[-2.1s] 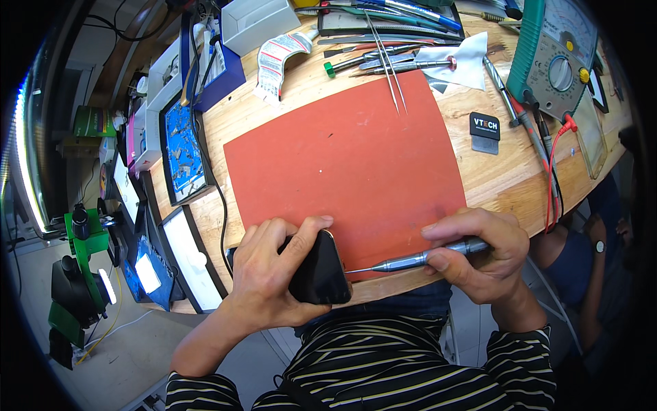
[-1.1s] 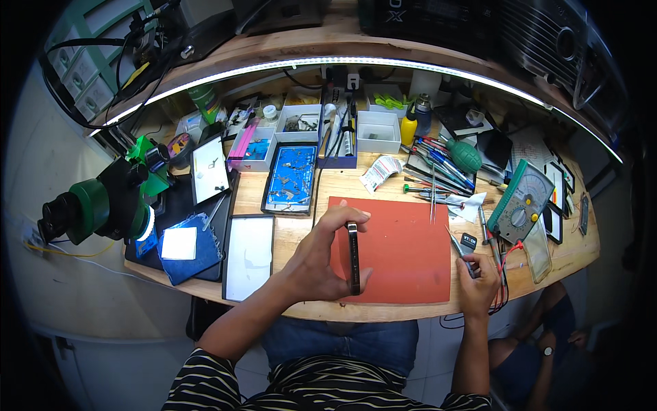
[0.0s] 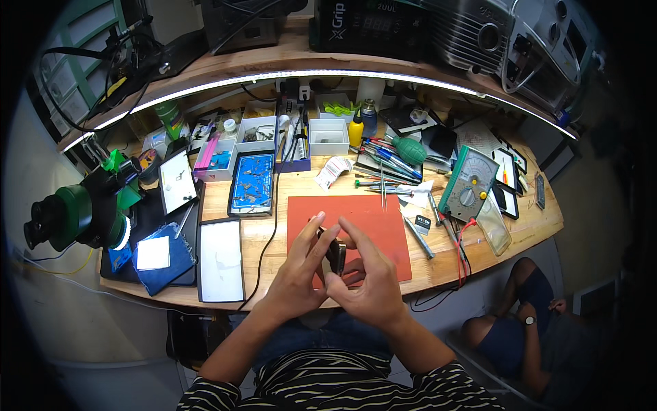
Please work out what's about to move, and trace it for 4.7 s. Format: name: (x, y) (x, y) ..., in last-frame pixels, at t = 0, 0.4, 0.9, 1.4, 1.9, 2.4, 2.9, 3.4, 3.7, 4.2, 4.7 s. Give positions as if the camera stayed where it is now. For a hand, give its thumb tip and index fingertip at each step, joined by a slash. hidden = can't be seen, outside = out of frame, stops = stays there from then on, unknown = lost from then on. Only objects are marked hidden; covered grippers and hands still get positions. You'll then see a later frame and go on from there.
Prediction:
black smartphone with gold frame: (335, 255) (320, 255) (331, 131) (336, 133) (339, 128) (329, 129) (334, 134) (332, 131) stops
perforated metal tweezers: (383, 189) (383, 189) (382, 185) (414, 136) (408, 127) (388, 129) (383, 120) (388, 123) stops
left hand: (335, 281)/(331, 232) (323, 295)/(337, 250) (301, 116)/(335, 113) (308, 112)/(333, 107) (303, 113)/(342, 102) (305, 114)/(336, 115) (308, 119)/(341, 116) (304, 118)/(337, 114) stops
right hand: (332, 273)/(340, 241) (363, 264)/(347, 262) (380, 196)/(392, 204) (396, 141)/(397, 134) (369, 122)/(382, 116) (349, 125)/(357, 117) stops

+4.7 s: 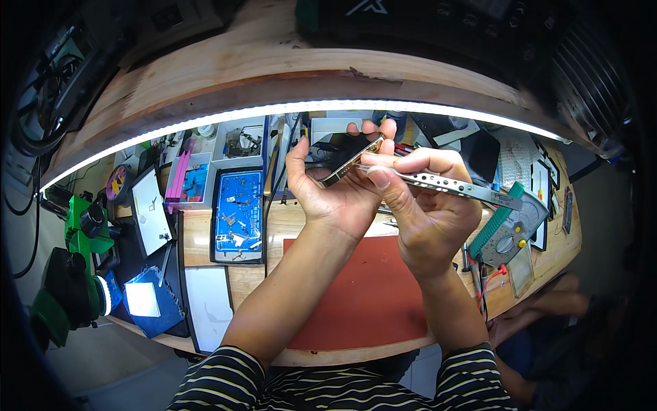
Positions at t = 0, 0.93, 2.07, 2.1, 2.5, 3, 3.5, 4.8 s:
left hand: (298, 136)/(354, 133) (298, 136)/(353, 130) (293, 138)/(346, 127) (293, 138)/(347, 127) (293, 139)/(346, 127) (294, 140)/(347, 130) (292, 139)/(347, 129) (288, 139)/(341, 126)

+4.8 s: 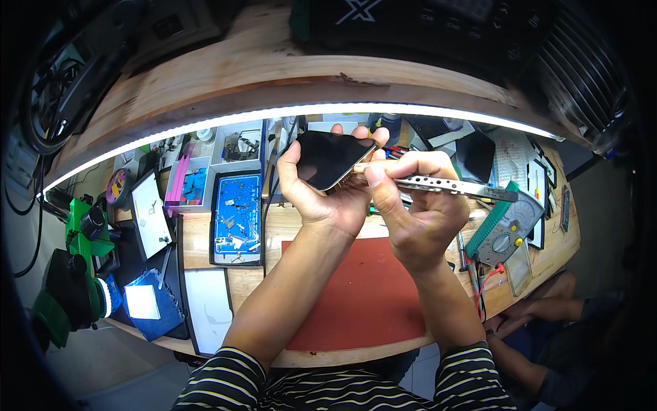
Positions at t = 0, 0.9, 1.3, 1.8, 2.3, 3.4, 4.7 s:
black smartphone with gold frame: (332, 157) (330, 156) (331, 157) (327, 153) (318, 150) (332, 154) (323, 155)
perforated metal tweezers: (436, 185) (432, 186) (441, 165) (390, 194) (434, 225) (425, 208) (452, 199)
left hand: (285, 143)/(337, 129) (284, 142)/(335, 129) (284, 142)/(336, 127) (284, 139)/(331, 128) (283, 136)/(329, 114) (286, 136)/(340, 125) (285, 139)/(331, 115)
right hand: (370, 176)/(389, 169) (370, 174)/(386, 167) (387, 172)/(402, 156) (371, 198)/(346, 158) (387, 242)/(362, 218) (360, 194)/(376, 178) (393, 203)/(406, 198)

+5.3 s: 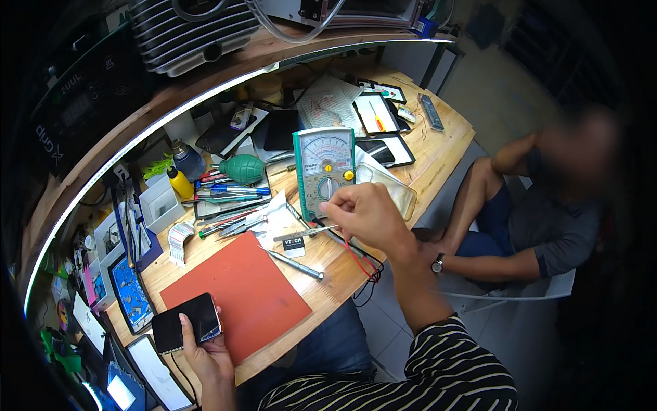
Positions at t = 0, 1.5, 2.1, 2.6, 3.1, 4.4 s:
black smartphone with gold frame: (186, 323) (210, 329) (207, 333) (207, 333) (211, 331) (181, 349)
perforated metal tweezers: (306, 232) (240, 221) stops
white battery pack with wired probes: hidden hidden hidden hidden (437, 100) (199, 294)
left hand: (177, 314)/(192, 302) (199, 307)/(196, 303) (213, 294)/(208, 291) (131, 311)/(128, 312) (222, 335)/(198, 298) (172, 341)/(170, 343)
right hand: (316, 219)/(320, 220) (424, 115)/(437, 104) (413, 107)/(422, 109) (422, 100)/(419, 108) (463, 85)/(454, 89) (249, 315)/(247, 304)

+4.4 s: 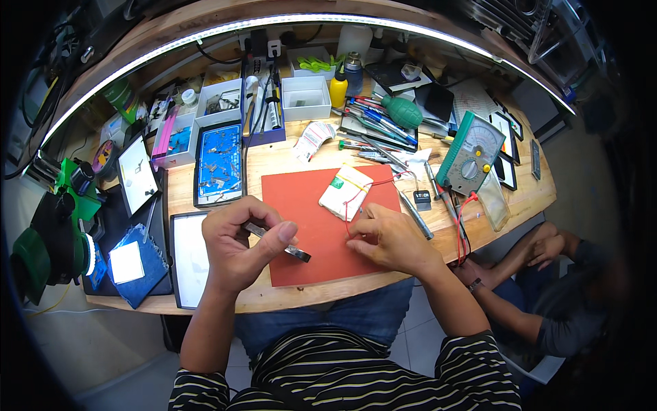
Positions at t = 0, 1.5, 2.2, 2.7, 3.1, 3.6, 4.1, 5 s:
black smartphone with gold frame: (277, 242) (288, 272) (314, 234) (319, 238) (345, 240) (344, 241) (347, 232) (332, 229)
perforated metal tweezers: (386, 153) (386, 153) (386, 153) (386, 153) (386, 153) (379, 165) (371, 187) (375, 165)
white battery pack with wired probes: (346, 193) (334, 213) (365, 192) (374, 170) (363, 177) (350, 186) (347, 198) (374, 191)
left hand: (290, 228)/(278, 229) (343, 309)/(318, 303) (312, 204)/(312, 206) (309, 196)/(329, 207) (351, 199)/(361, 205) (328, 208)/(332, 210) (328, 191)/(334, 194) (308, 188)/(317, 190)
right hand: (355, 240)/(357, 229) (297, 181)/(303, 177) (394, 250)/(389, 233) (396, 193)/(389, 185) (360, 163)/(352, 158) (400, 176)/(406, 169) (398, 216)/(400, 211) (388, 213)/(380, 200)

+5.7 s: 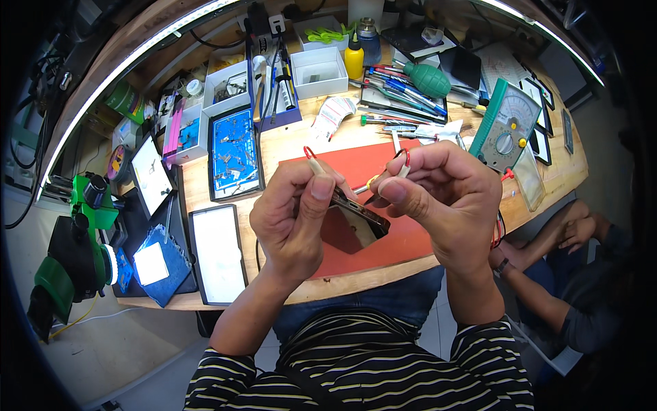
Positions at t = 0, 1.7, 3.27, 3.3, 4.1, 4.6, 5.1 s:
white battery pack with wired probes: (368, 186) (354, 181) (364, 187) (364, 186) (358, 187) stops
left hand: (322, 182)/(330, 179) (325, 171)/(332, 172) (324, 203)/(327, 206) (326, 203)/(328, 204) (332, 193)/(337, 194) (334, 190)/(339, 192) (334, 189)/(340, 189)
right hand: (388, 187)/(398, 166) (366, 158)/(384, 166) (383, 191)/(395, 190) (383, 190)/(395, 190) (376, 186)/(391, 188) stops

